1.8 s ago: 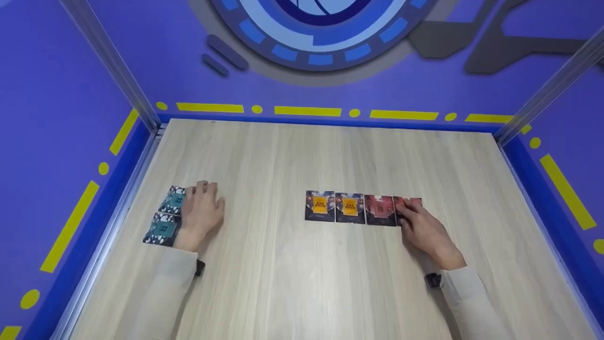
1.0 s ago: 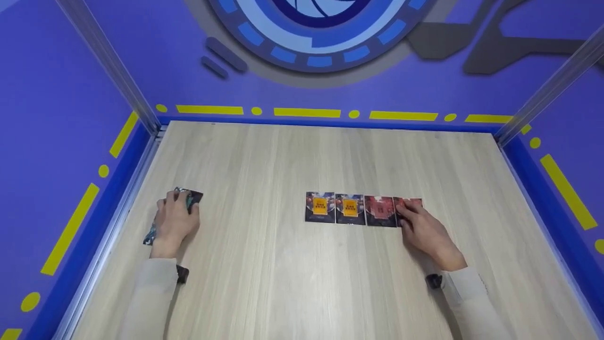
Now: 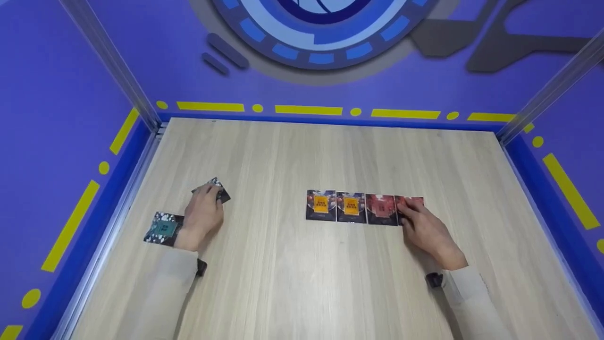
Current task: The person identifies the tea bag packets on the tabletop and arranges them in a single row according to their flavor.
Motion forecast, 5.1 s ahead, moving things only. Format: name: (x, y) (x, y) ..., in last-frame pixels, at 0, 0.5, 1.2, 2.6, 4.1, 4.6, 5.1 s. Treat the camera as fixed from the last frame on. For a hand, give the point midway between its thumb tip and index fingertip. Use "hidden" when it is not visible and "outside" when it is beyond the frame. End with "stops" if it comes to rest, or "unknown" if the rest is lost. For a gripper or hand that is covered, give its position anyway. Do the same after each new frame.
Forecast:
teal and black tea bag packet: (211, 193) (228, 194) (251, 195) (277, 200) (291, 204) stops
left hand: (223, 197) (241, 198) (264, 201) (290, 205) (304, 208) (293, 205) (256, 205)

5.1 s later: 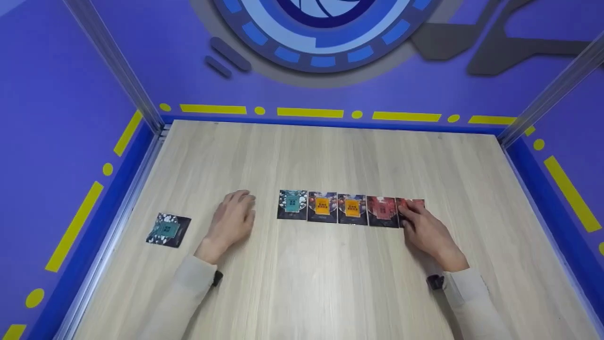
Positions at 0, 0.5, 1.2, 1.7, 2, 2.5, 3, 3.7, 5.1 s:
teal and black tea bag packet: (168, 230) (168, 230) (169, 230) (176, 226) (189, 219) (209, 210) (223, 207) (237, 203) (261, 203)
left hand: (258, 207) (206, 213) (180, 224) (188, 222) (200, 217) (220, 213) (235, 210) (248, 207) (272, 206)

